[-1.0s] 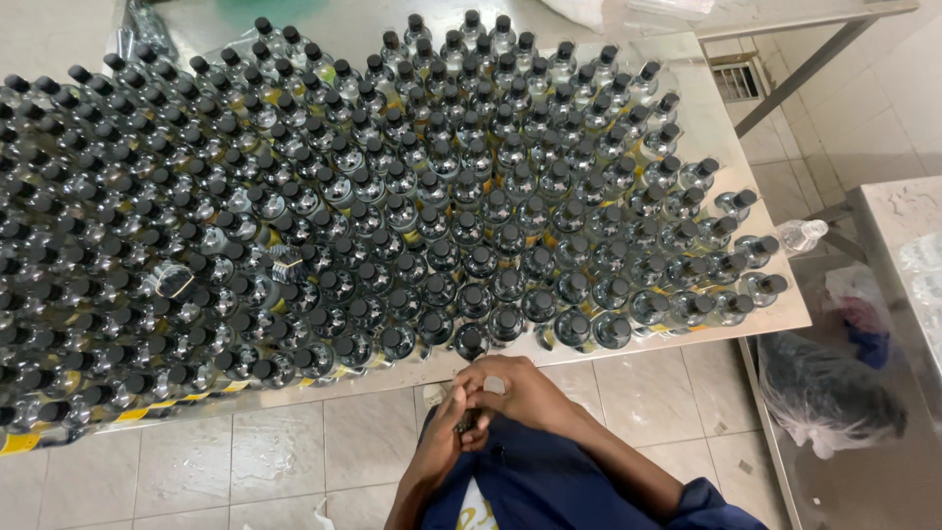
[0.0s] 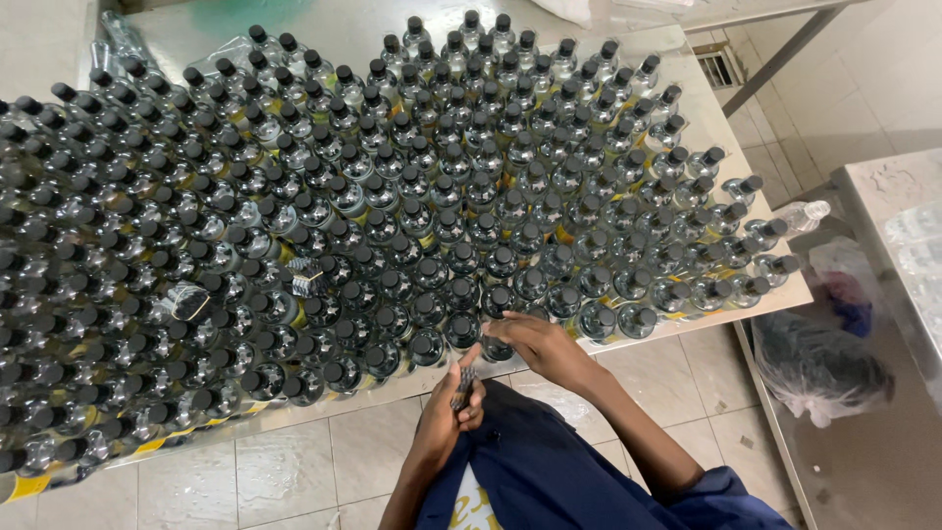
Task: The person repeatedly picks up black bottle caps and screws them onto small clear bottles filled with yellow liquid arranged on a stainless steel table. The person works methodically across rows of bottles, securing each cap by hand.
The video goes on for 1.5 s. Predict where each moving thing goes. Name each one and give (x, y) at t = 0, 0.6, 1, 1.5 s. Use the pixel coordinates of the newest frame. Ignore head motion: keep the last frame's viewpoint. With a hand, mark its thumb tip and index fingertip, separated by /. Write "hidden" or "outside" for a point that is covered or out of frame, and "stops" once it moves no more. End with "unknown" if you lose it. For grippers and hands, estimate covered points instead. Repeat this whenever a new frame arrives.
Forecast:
left hand: (453, 363)/(479, 344) (467, 355)/(483, 331) stops

